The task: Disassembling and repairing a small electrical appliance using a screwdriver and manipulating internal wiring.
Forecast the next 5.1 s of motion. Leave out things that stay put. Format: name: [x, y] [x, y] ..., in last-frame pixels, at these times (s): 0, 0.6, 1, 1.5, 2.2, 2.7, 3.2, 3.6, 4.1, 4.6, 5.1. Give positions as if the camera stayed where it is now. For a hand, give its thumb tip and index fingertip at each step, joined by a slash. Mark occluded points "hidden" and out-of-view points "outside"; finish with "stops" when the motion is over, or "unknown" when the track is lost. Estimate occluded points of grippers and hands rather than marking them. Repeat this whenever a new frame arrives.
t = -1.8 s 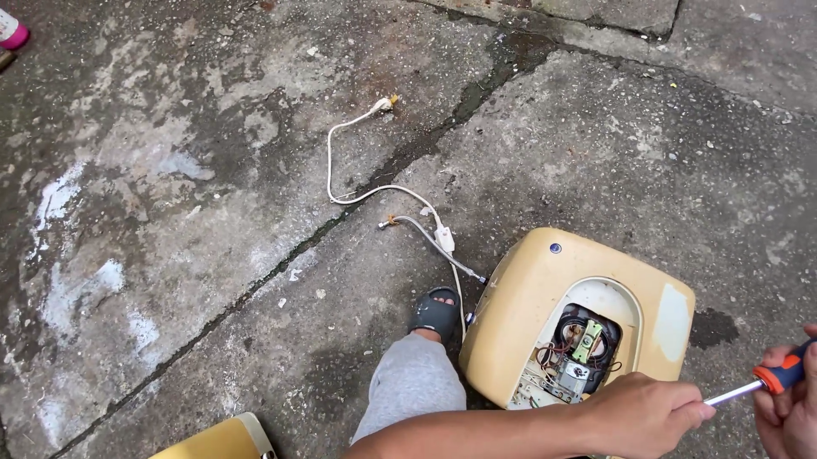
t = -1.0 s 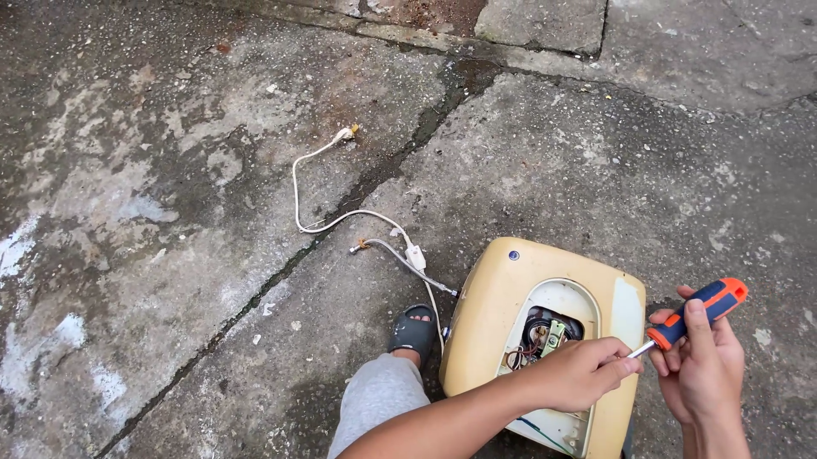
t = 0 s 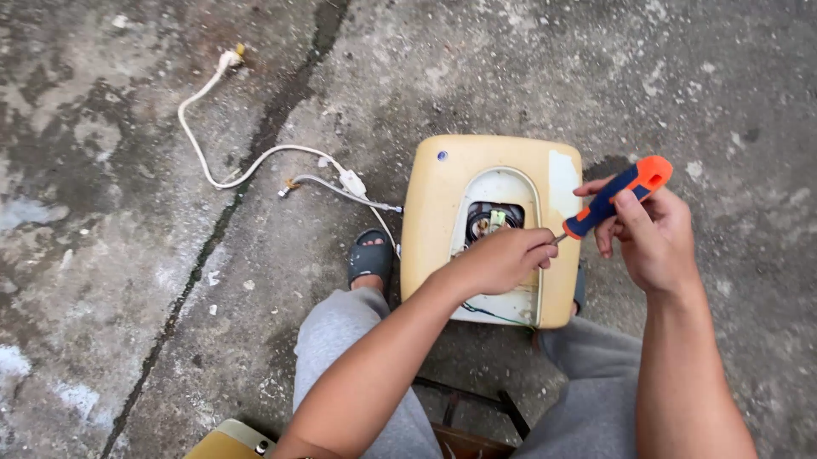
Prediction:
orange and blue screwdriver: [595, 213] [560, 239] [553, 249] [553, 254] [553, 261] [545, 292] [544, 314] [558, 297] stops
left hand: [549, 254]/[545, 265] [510, 248]/[497, 257] [511, 240]/[498, 247] [510, 236]/[499, 242] [510, 236]/[513, 238] [518, 227]/[519, 238] [516, 234]/[515, 246] [581, 303]/[575, 281] [571, 310]/[586, 295] [560, 317]/[586, 290] [566, 325]/[586, 296]
right hand: [618, 199]/[605, 186] [549, 251]/[559, 231] [549, 257]/[558, 237] [557, 264]/[561, 243] [555, 268]/[561, 249] [549, 313]/[538, 294] [561, 343]/[535, 325] [538, 307]/[543, 291] [551, 314]/[547, 295] [554, 310]/[547, 302] [552, 311]/[540, 297]

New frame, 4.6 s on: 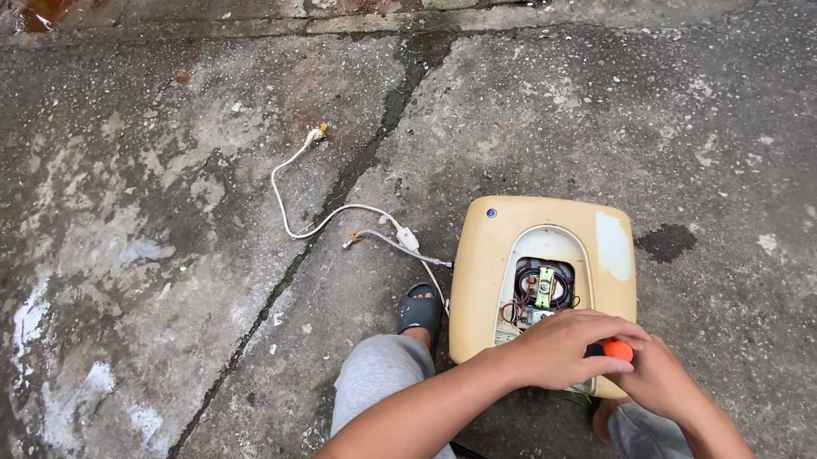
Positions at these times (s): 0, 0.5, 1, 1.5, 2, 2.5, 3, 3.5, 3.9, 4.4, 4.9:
orange and blue screwdriver: [609, 349] [613, 354] [614, 357] [608, 362] [600, 362] [590, 359] [599, 366] [611, 363] [607, 350] [620, 345] [613, 343]
left hand: [613, 364]/[639, 339] [619, 372]/[639, 345] [619, 373]/[639, 353] [617, 376]/[631, 358] [614, 376]/[627, 356] [609, 375]/[619, 348] [617, 381]/[625, 356] [618, 371]/[624, 354] [578, 286]/[586, 285] [577, 282]/[582, 289] [585, 286]/[587, 300]
right hand: [614, 371]/[607, 363] [613, 373]/[600, 358] [614, 379]/[598, 371] [606, 385]/[590, 372] [607, 388]/[588, 369] [601, 389]/[582, 360] [603, 394]/[591, 363] [620, 395]/[603, 358] [611, 373]/[609, 339] [611, 354]/[634, 337] [622, 361]/[638, 336]

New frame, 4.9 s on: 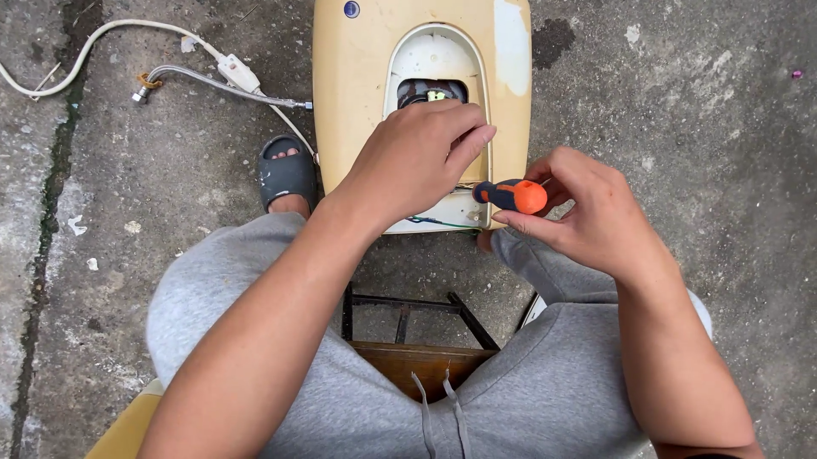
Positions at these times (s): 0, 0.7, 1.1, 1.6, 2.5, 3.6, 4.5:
orange and blue screwdriver: [502, 194] [533, 199] [530, 204] [526, 220] [530, 198] [523, 200] [540, 158]
left hand: [478, 128]/[478, 147] [527, 203]/[525, 202] [521, 216]/[520, 214] [526, 202]/[510, 205] [436, 189]/[447, 151] [446, 192]/[453, 155] [396, 175]/[416, 125]
right hand: [510, 213]/[528, 181] [527, 213]/[549, 189] [528, 223]/[538, 192] [508, 230]/[518, 194] [528, 231]/[529, 189] [521, 220]/[536, 192] [537, 170]/[566, 147]

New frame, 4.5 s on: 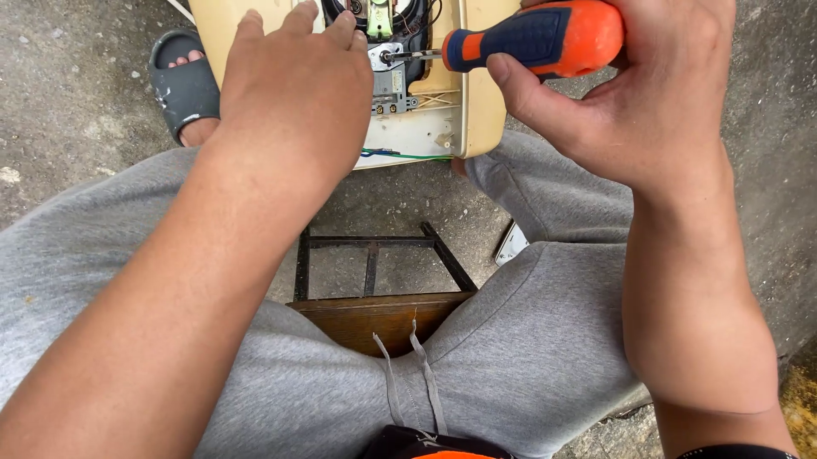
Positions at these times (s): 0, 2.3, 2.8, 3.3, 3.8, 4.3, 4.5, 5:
orange and blue screwdriver: [511, 43] [504, 50] [506, 62] [463, 21] [443, 12] [463, 6] [448, 18] [458, 27]
left hand: [326, 107]/[343, 34] [375, 89]/[375, 75] [439, 94]/[437, 79] [431, 66]/[432, 48] [424, 51]/[423, 28] [425, 55]/[419, 32] [423, 55]/[426, 26] [451, 60]/[432, 52]

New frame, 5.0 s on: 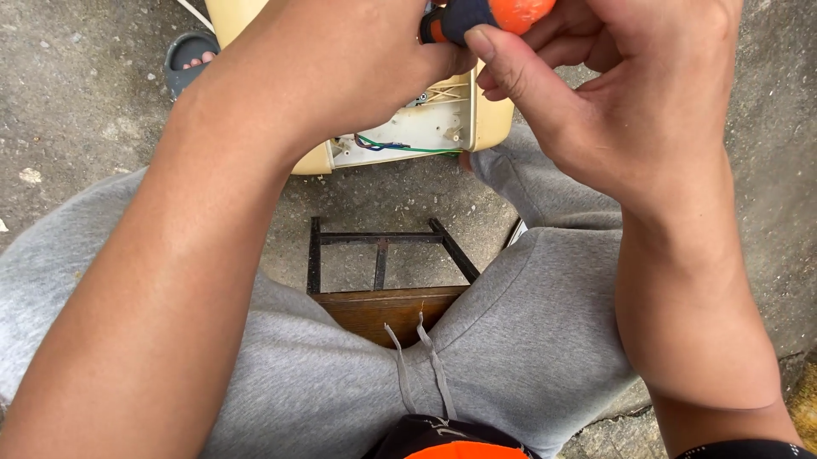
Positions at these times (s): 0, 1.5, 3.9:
orange and blue screwdriver: [468, 18] [486, 8] [562, 91]
left hand: [460, 54]/[440, 45] [424, 51]/[411, 19] [320, 58]/[309, 4]
right hand: [471, 43]/[510, 14] [478, 8]/outside [621, 59]/[638, 69]

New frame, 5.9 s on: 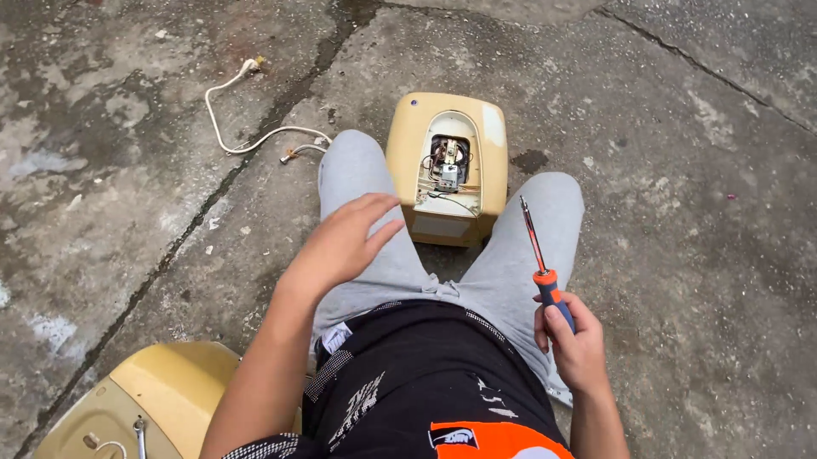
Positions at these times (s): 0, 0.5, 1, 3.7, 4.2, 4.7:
orange and blue screwdriver: [549, 288] [595, 280] [621, 218] hidden hidden hidden
white plastic cover panel: [558, 380] [558, 380] hidden [506, 312] [497, 321] [512, 328]
left hand: [398, 227]/[397, 200] [352, 196]/[357, 196] [427, 173]/[425, 177] unknown
right hand: [550, 310]/[539, 301] [578, 301]/[564, 287] [602, 236]/[597, 234] [503, 345]/[506, 345] [494, 351]/[488, 360] [488, 353]/[477, 362]

